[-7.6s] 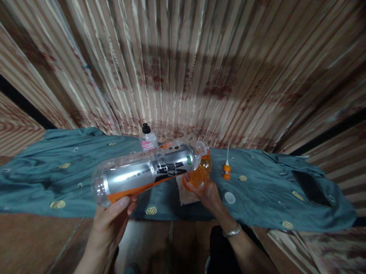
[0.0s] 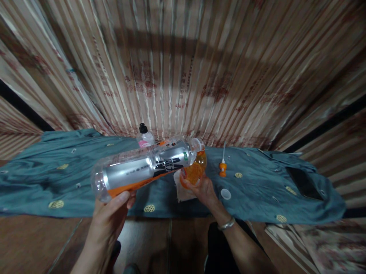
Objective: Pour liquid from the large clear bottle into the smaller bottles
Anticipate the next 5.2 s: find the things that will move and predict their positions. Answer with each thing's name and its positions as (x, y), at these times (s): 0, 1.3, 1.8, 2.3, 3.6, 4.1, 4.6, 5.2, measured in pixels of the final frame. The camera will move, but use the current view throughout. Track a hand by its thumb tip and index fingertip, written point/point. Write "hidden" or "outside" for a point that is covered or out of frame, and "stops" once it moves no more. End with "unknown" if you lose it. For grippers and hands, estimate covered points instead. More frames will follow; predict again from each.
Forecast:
left hand: (131, 190)/(128, 174) (133, 187)/(123, 169) (134, 191)/(126, 167) (130, 191)/(125, 166) (132, 191)/(124, 167) (131, 191)/(125, 164) (130, 191)/(127, 172) (132, 189)/(126, 176)

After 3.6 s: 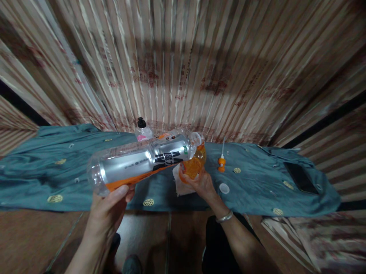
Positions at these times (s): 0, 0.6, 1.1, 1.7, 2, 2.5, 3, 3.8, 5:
small orange bottle: (196, 164) (196, 163) (195, 163) (194, 162) (194, 161) (193, 160) (193, 161) (192, 160) (188, 159)
left hand: (130, 184)/(122, 161) (129, 184)/(123, 158) (128, 184)/(125, 166) (130, 181)/(124, 170) (134, 183)/(126, 173) (134, 185)/(125, 164) (132, 186)/(122, 170) (131, 184)/(117, 164) (128, 184)/(117, 166)

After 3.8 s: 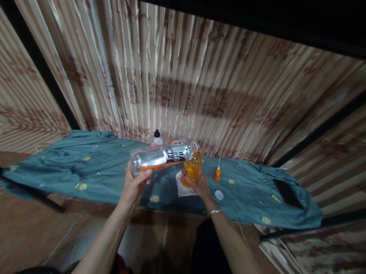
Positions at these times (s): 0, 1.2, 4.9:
left hand: (155, 169)/(143, 158) (153, 170)/(142, 160) (153, 172)/(147, 168)

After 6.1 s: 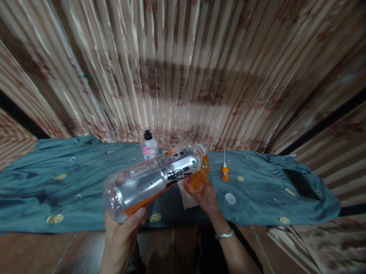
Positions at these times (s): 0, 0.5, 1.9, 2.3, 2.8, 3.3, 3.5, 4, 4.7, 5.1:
left hand: (147, 200)/(128, 177) (147, 199)/(132, 190) (147, 198)/(129, 175) (147, 198)/(128, 177) (149, 199)/(129, 176) (148, 199)/(129, 177) (147, 199)/(127, 177) (148, 199)/(129, 176) stops

